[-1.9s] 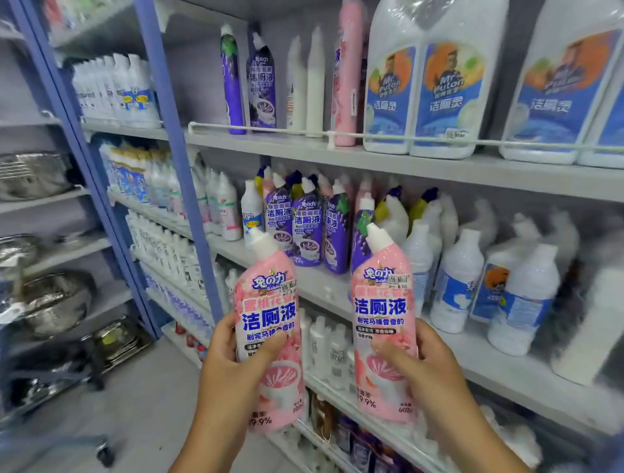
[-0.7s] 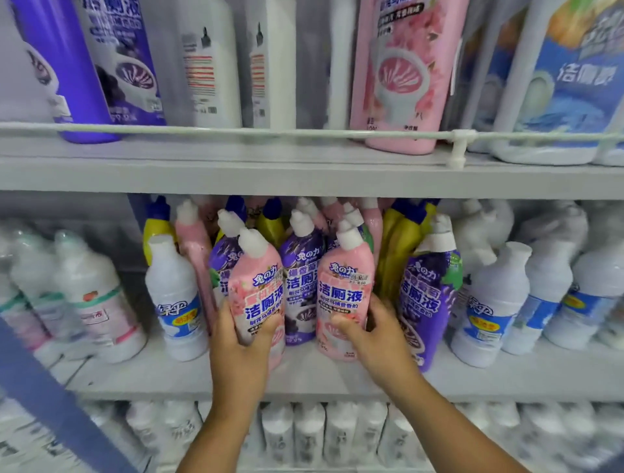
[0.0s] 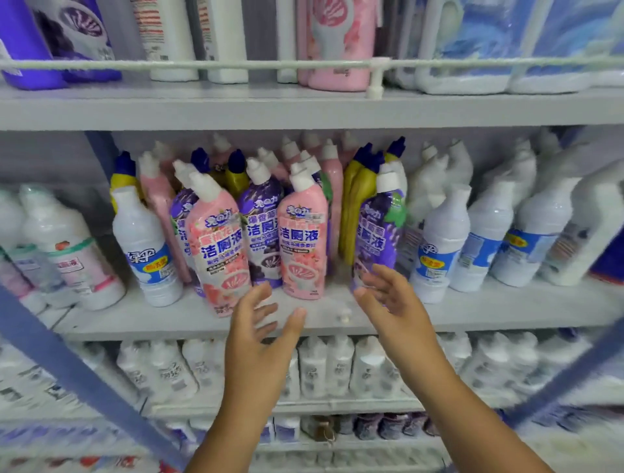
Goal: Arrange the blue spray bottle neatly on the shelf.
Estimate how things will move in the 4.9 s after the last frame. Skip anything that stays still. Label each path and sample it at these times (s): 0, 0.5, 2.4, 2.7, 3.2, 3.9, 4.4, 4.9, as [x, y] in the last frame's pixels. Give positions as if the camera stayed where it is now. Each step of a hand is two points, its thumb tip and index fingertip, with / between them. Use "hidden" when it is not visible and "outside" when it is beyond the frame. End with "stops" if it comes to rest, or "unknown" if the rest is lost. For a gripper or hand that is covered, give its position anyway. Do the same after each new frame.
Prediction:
left hand: [299, 309]/[272, 283] outside outside outside outside outside outside outside
right hand: [358, 290]/[369, 265] outside outside outside outside outside outside outside

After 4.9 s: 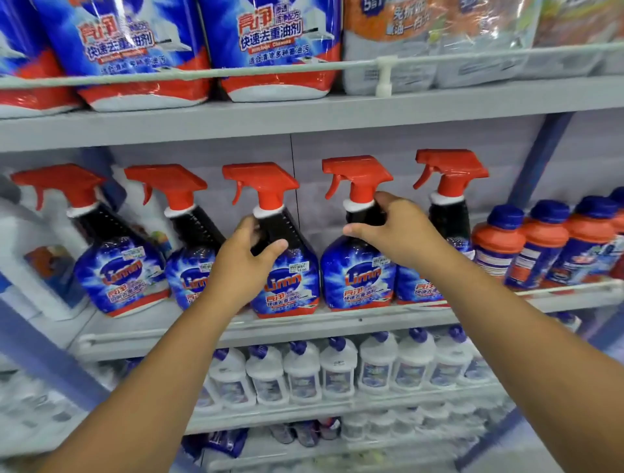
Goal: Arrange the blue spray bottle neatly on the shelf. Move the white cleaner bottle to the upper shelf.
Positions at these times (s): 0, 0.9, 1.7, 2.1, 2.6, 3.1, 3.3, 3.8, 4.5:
blue spray bottle with red trigger: [112, 252] [112, 252] [112, 252] [121, 247] [122, 264] [124, 264] [122, 265] [126, 271] [126, 271]
left hand: [283, 242]/[271, 225] [206, 245]/[198, 233] [179, 253]/[173, 238] [125, 226]/[117, 226] [121, 255]/[120, 248] [115, 258]/[113, 249] [99, 278]/[90, 255] outside outside
right hand: [345, 227]/[355, 208] [261, 249]/[278, 219] [266, 246]/[283, 226] [266, 246]/[283, 222] [266, 246]/[283, 222] [263, 250]/[284, 222] [268, 259]/[285, 235] [126, 331]/[154, 297] outside

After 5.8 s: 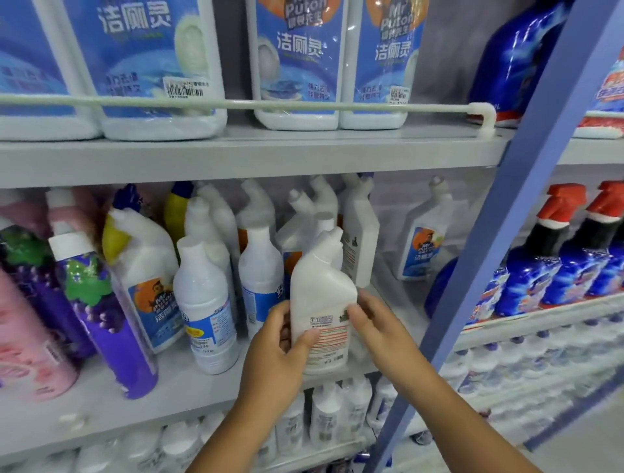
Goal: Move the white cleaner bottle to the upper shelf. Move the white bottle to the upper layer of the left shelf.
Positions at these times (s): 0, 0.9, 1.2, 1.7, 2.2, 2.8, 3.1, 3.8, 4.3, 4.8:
white angled-neck cleaner bottle: [322, 304] [288, 308] [285, 307] [288, 303] [251, 339] hidden hidden outside outside outside
white angled-neck cleaner bottle: [425, 232] [427, 226] [409, 236] [375, 290] [345, 329] [66, 428] hidden outside outside outside
left hand: [314, 330]/[305, 303] [285, 340]/[267, 310] [278, 338]/[262, 311] [291, 331]/[276, 317] [264, 371]/[246, 344] unknown
right hand: [348, 304]/[344, 289] [396, 218]/[450, 232] [382, 232]/[427, 234] [346, 301]/[371, 282] [326, 356]/[338, 328] outside unknown

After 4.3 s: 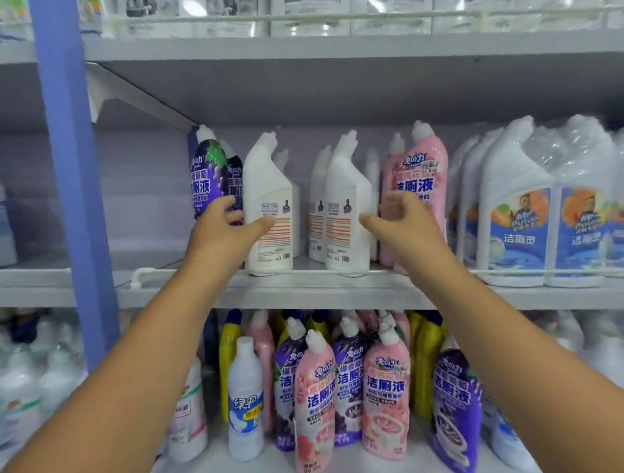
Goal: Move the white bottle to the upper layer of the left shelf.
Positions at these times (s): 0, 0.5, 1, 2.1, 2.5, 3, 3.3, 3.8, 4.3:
white bottle with blue label: [512, 434] [512, 434] [512, 434] [486, 419] [471, 437] outside outside outside outside
white bottle with blue label: [600, 380] [600, 380] [600, 380] [604, 402] [586, 418] outside outside outside outside
left hand: [275, 216]/[240, 197] [463, 412]/[438, 372] [504, 418]/[485, 392] [560, 442]/[519, 407] [557, 468]/[513, 430] outside outside outside outside
right hand: [362, 212]/[382, 195] [562, 433]/[568, 411] [615, 413]/[620, 397] [599, 426]/[598, 398] [589, 456]/[578, 421] outside outside outside outside

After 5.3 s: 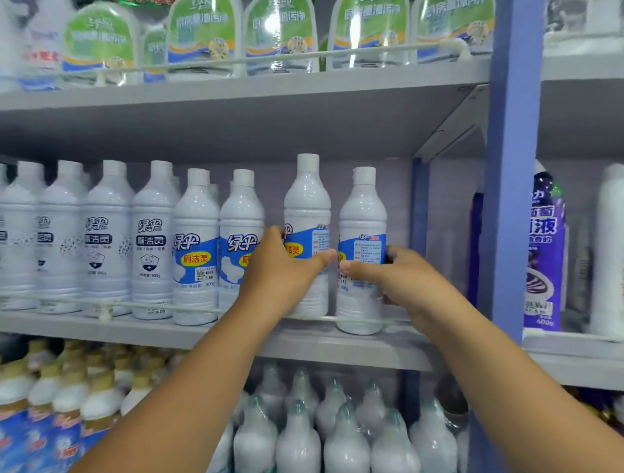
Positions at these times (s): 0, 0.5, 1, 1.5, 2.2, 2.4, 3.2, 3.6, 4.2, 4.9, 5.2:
white bottle with blue label: [307, 239] [302, 252] [302, 254] [285, 254] stops
white bottle with blue label: [362, 252] [351, 251] [350, 254] [336, 254] stops
left hand: [335, 250]/[300, 238] [322, 233]/[280, 205] [316, 191]/[303, 193] [302, 188]/[285, 188] [308, 190]/[288, 185] [309, 189]/[287, 184] [268, 182]/[249, 185] [264, 181]/[253, 181] [262, 180]/[255, 180] [297, 185]/[290, 188] [298, 184]/[289, 187]
right hand: [340, 262]/[349, 254] [332, 266]/[339, 257] [328, 190]/[348, 201] [325, 193]/[335, 198] [324, 194]/[330, 197] [326, 193]/[329, 196] [316, 195]/[325, 201] [316, 195]/[323, 201] [320, 190]/[324, 196] stops

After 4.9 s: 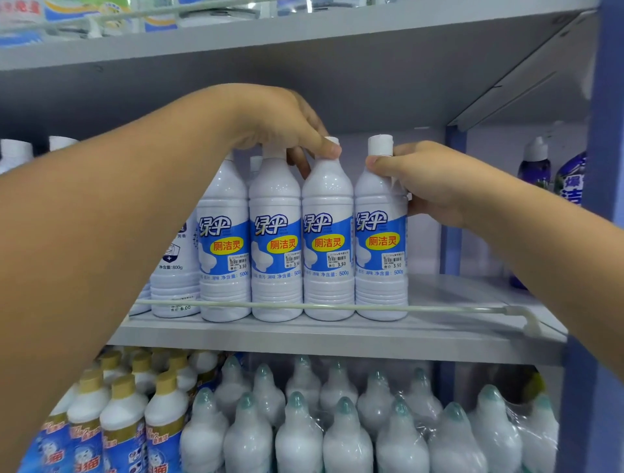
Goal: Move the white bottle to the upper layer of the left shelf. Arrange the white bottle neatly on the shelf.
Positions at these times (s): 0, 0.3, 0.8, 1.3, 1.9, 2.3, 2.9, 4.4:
left hand: [339, 154]/[328, 160] [341, 153]/[327, 158] [345, 150]/[327, 159] [347, 151]/[330, 156] [356, 216]/[322, 181] outside/[548, 399] outside outside
right hand: [363, 162]/[365, 173] [363, 160]/[364, 172] [371, 164]/[365, 173] [377, 165]/[361, 178] [400, 199]/[415, 179] outside unknown

